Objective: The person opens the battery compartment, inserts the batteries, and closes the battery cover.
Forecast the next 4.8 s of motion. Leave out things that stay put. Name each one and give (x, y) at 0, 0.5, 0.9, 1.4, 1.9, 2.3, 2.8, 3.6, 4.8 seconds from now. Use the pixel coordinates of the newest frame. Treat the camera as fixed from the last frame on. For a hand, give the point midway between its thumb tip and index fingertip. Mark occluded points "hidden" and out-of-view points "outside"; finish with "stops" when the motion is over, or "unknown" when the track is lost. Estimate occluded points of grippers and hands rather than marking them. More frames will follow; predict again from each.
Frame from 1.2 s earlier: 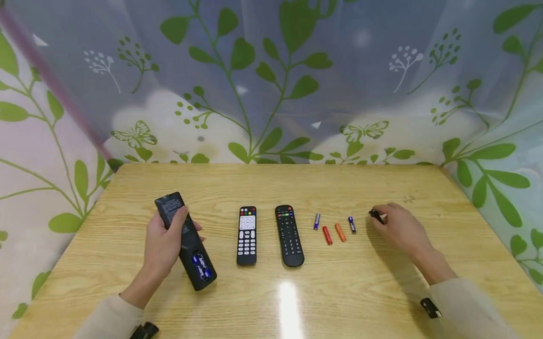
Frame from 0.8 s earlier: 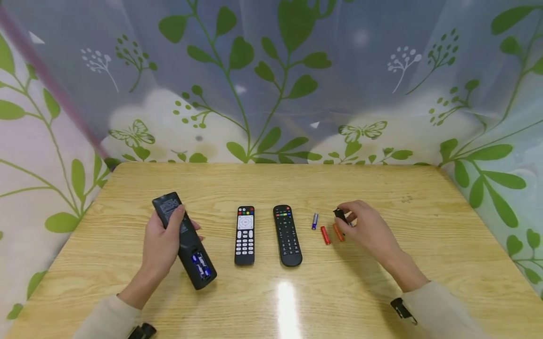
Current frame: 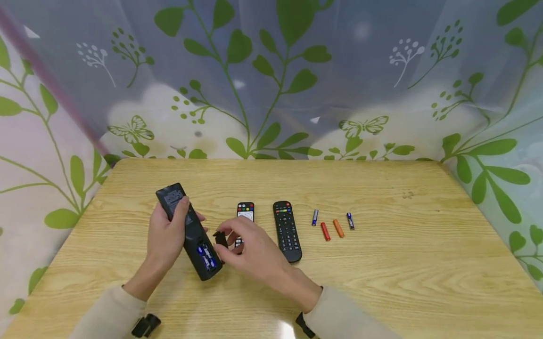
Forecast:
long black remote control: (190, 232) (186, 233) (184, 235) (187, 238) (189, 241) (190, 243) (189, 243) (186, 236) (188, 216)
wide black battery cover: (221, 241) (207, 247) (206, 250) (206, 254) (200, 259) (202, 263) (202, 263) hidden hidden
right hand: (220, 235) (208, 243) (205, 246) (207, 249) (205, 248) (206, 244) (207, 247) (202, 241) (199, 228)

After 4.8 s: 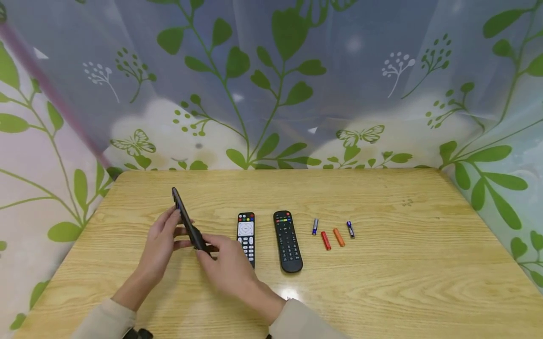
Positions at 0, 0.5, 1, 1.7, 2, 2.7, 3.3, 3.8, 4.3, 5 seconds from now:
long black remote control: (188, 223) (197, 231) (199, 236) (200, 239) stops
left hand: (187, 206) (192, 211) (198, 216) (200, 223) (199, 225) (189, 216) (216, 209) (235, 219) (240, 224) (243, 224)
right hand: (200, 238) (204, 234) (207, 238) (212, 239) (212, 237) (211, 237) (249, 216) (255, 225) (253, 232) (251, 233)

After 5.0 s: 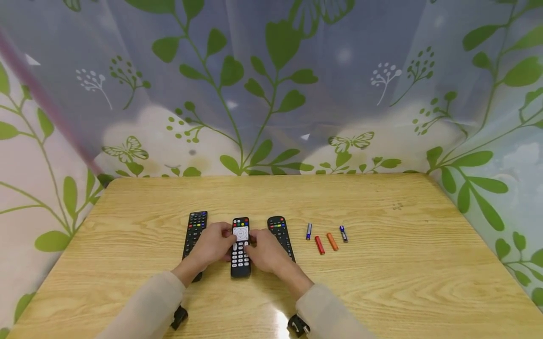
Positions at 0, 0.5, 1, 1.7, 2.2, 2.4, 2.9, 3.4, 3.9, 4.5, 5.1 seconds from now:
black remote with white buttons: (241, 247) (240, 241) (237, 235) (231, 235) (231, 233) (229, 234) (228, 230) (227, 228) (225, 228) (222, 230) (219, 232)
left hand: (237, 230) (238, 222) (236, 215) (233, 214) (233, 210) (232, 211) (228, 207) (227, 207) stops
right hand: (246, 238) (245, 229) (244, 231) (237, 237) (235, 236) (234, 237) (232, 241) (232, 244) (234, 245) (230, 240) (225, 243)

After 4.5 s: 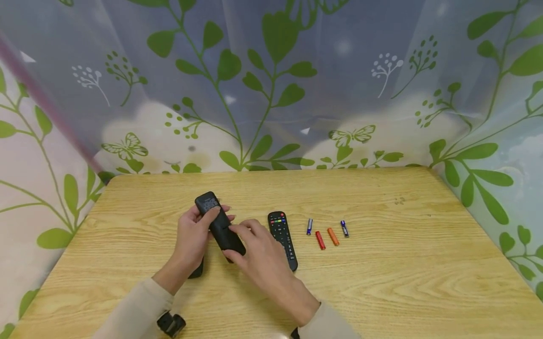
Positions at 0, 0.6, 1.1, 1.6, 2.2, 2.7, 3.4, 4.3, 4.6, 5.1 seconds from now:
black remote with white buttons: (221, 227) (218, 229) (221, 233) (220, 233) (216, 235) (211, 234) stops
narrow black battery cover: hidden hidden (227, 245) (229, 244) (235, 238) (297, 204) (379, 212) (382, 221) stops
right hand: (230, 236) (224, 239) (226, 242) (228, 239) (234, 229) (292, 201) (370, 206) (372, 218) (373, 219) (348, 205)

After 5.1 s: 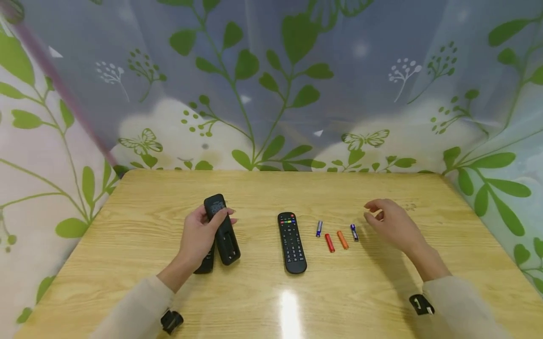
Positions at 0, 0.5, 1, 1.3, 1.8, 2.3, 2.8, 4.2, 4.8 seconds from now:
blue and silver battery: (319, 229) (319, 229) (319, 227) (319, 226) (320, 224) (286, 233) (236, 256) (231, 256) (232, 258)
right hand: (359, 209) (319, 218) (312, 225) (312, 226) (313, 224) (282, 230) (237, 253) (233, 259) (235, 263)

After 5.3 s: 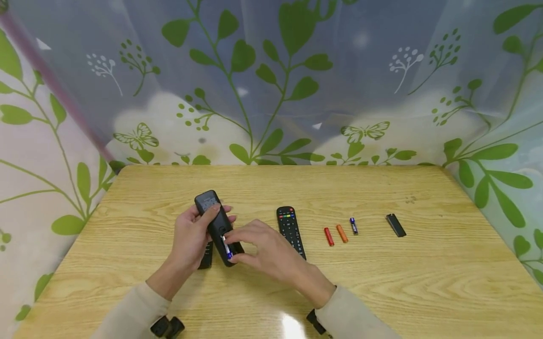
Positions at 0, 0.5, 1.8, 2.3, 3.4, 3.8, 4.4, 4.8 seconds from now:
blue and silver battery: (353, 226) (353, 226) (353, 226) (353, 226) (354, 221) (353, 223) (315, 220) (251, 239)
right hand: (230, 249) (230, 250) (236, 248) (260, 230) (347, 219) (348, 219) (311, 215) (252, 231)

